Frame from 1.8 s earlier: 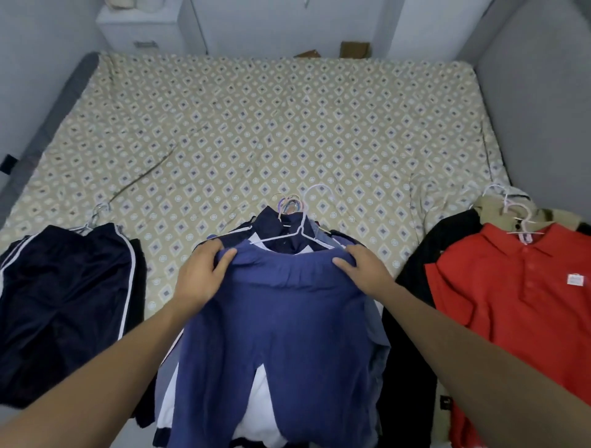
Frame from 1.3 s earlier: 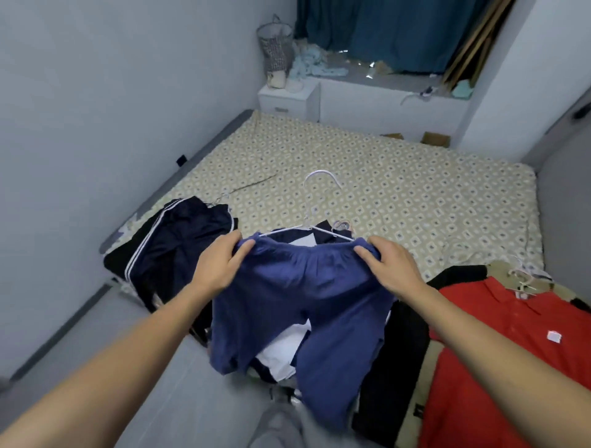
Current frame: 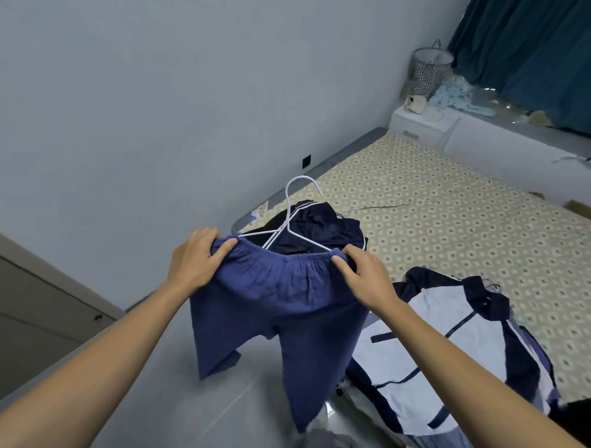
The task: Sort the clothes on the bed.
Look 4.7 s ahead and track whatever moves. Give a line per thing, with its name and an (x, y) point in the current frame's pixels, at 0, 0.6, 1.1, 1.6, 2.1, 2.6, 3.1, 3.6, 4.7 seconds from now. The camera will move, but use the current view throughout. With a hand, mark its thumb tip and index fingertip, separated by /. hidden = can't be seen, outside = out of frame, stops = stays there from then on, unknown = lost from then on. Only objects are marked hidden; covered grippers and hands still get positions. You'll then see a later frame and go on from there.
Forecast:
blue pants on a hanger: (282, 309) (297, 244) (309, 236) (310, 246) (337, 251) stops
white and navy track jacket: (443, 356) (443, 356) (443, 356) (443, 356) (443, 356) (443, 356) (435, 347) (451, 343) outside
left hand: (231, 238)/(212, 252) (274, 182)/(259, 189) (307, 174)/(297, 178) (317, 189)/(315, 189) (365, 205)/(366, 204) (456, 269)/(450, 266) (459, 288)/(449, 281) (479, 284)/(469, 280) outside
right hand: (336, 256)/(347, 267) (343, 206)/(347, 214) (354, 202)/(356, 207) (354, 215)/(362, 212) (397, 237)/(407, 238) (495, 317)/(507, 316) (510, 336)/(519, 337) (527, 332)/(529, 325) outside

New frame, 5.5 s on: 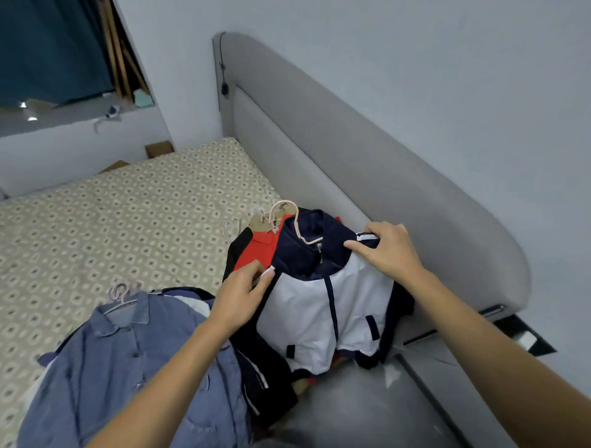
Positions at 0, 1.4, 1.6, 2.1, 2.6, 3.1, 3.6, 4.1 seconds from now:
white and navy track jacket: (323, 305) (312, 269) stops
denim jacket: (129, 379) (129, 379) (129, 379) (129, 379) (138, 380) (112, 391) outside outside
left hand: (272, 269)/(256, 285) (179, 276)/(174, 270) (130, 310)/(122, 303) (63, 348)/(54, 345) (78, 343)/(68, 346) (40, 349)/(45, 356) outside outside
right hand: (347, 241)/(371, 248) (227, 242)/(224, 233) (185, 270)/(184, 259) (152, 308)/(160, 293) (157, 307)/(162, 307) (124, 313)/(134, 314) (102, 368)/(120, 372) outside

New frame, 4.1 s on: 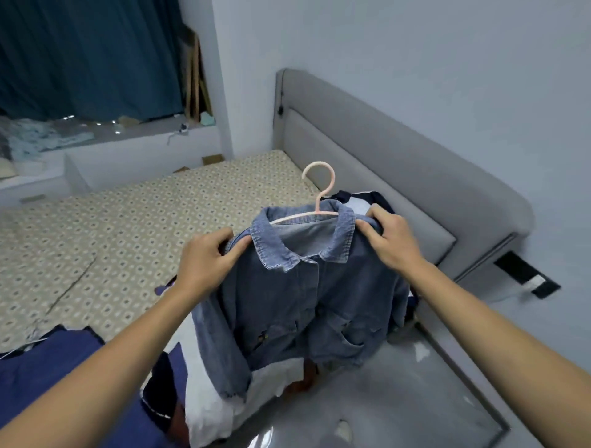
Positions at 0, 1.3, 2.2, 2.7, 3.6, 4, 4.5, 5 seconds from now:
denim jacket: (305, 296) (375, 236) (358, 250) stops
white lettered T-shirt: (222, 393) (222, 393) (222, 393) (222, 393) (233, 319) (232, 318) (234, 307) (231, 329)
left hand: (246, 238)/(221, 254) (335, 186)/(329, 193) (305, 210)/(299, 206) (235, 248)/(229, 247) (188, 284)/(185, 282) (191, 279)/(185, 278) (185, 254)/(182, 261) (179, 260)/(169, 269)
right hand: (357, 221)/(371, 230) (387, 164)/(395, 169) (334, 189)/(332, 187) (274, 227)/(273, 225) (248, 265)/(250, 258) (246, 254)/(248, 253) (253, 242)/(259, 238) (281, 258)/(292, 263)

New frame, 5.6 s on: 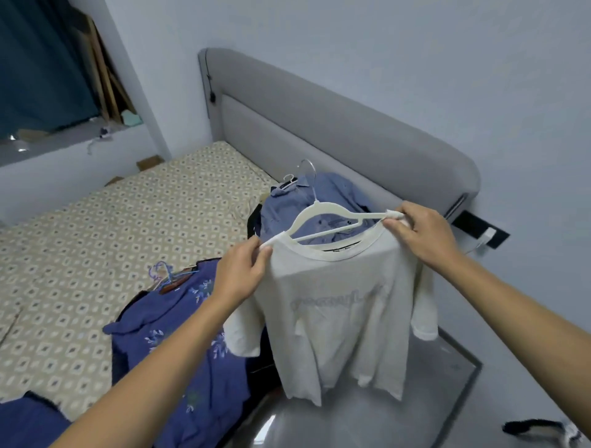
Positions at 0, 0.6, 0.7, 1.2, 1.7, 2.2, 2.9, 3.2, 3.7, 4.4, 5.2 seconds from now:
white lettered T-shirt: (337, 309) (342, 241) (340, 231) (318, 235) (317, 244) (315, 230) stops
blue floral top: (180, 356) (180, 356) (180, 356) (180, 356) (180, 356) (180, 356) (180, 356) (214, 366) (208, 355) (208, 339) (342, 282)
left hand: (267, 246)/(256, 259) (293, 189)/(286, 201) (289, 180)/(283, 192) (267, 175)/(266, 181) (257, 187)/(253, 187) (199, 238)/(193, 236) (141, 297)/(135, 296) (143, 304)/(139, 308) (138, 294)/(134, 302) (127, 297)/(127, 307) (312, 227)/(305, 243)
right hand: (384, 220)/(397, 226) (369, 157)/(382, 157) (360, 149)/(373, 148) (318, 153)/(322, 152) (298, 165)/(298, 162) (241, 205)/(237, 203) (205, 264)/(206, 257) (205, 275)/(207, 270) (187, 261)/(192, 260) (232, 245)/(241, 246) (400, 186)/(404, 191)

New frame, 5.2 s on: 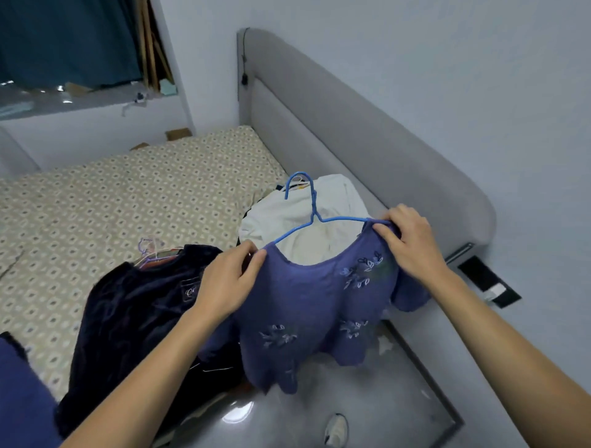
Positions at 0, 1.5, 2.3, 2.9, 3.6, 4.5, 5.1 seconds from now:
blue floral top: (314, 305) (313, 267) (327, 239) stops
navy velvet top: (143, 328) (143, 328) (143, 328) (138, 278) (78, 276) (110, 446) (325, 348)
left hand: (262, 252)/(251, 268) (273, 194)/(268, 194) (151, 267)/(139, 262) (130, 271)/(119, 265) (77, 267)/(68, 278) (82, 375)/(52, 387) (266, 269)/(238, 275)
right hand: (379, 224)/(384, 230) (319, 180)/(318, 176) (197, 245)/(198, 235) (186, 256)/(195, 251) (157, 237)/(174, 234) (232, 306)/(257, 298) (373, 230)/(390, 229)

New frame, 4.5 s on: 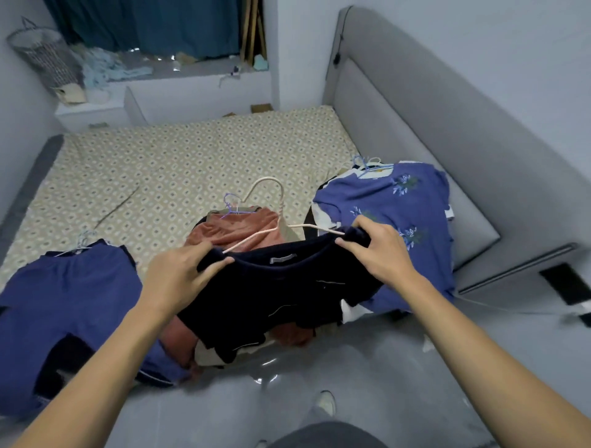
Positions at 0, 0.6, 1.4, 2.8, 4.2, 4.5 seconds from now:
navy velvet top: (277, 291) (392, 292) (398, 224) (382, 231) stops
rust-pink velvet pants: (235, 236) (235, 236) (235, 236) (235, 236) (246, 248) (250, 253)
left hand: (229, 259)/(205, 264) (373, 214)/(344, 216) (363, 152)/(356, 153) (265, 196)/(255, 194) (209, 207)/(206, 217) (198, 212)/(193, 222)
right hand: (338, 239)/(359, 238) (479, 200)/(499, 201) (437, 132)/(447, 132) (298, 188)/(298, 181) (271, 196)/(274, 195) (279, 197)/(286, 195)

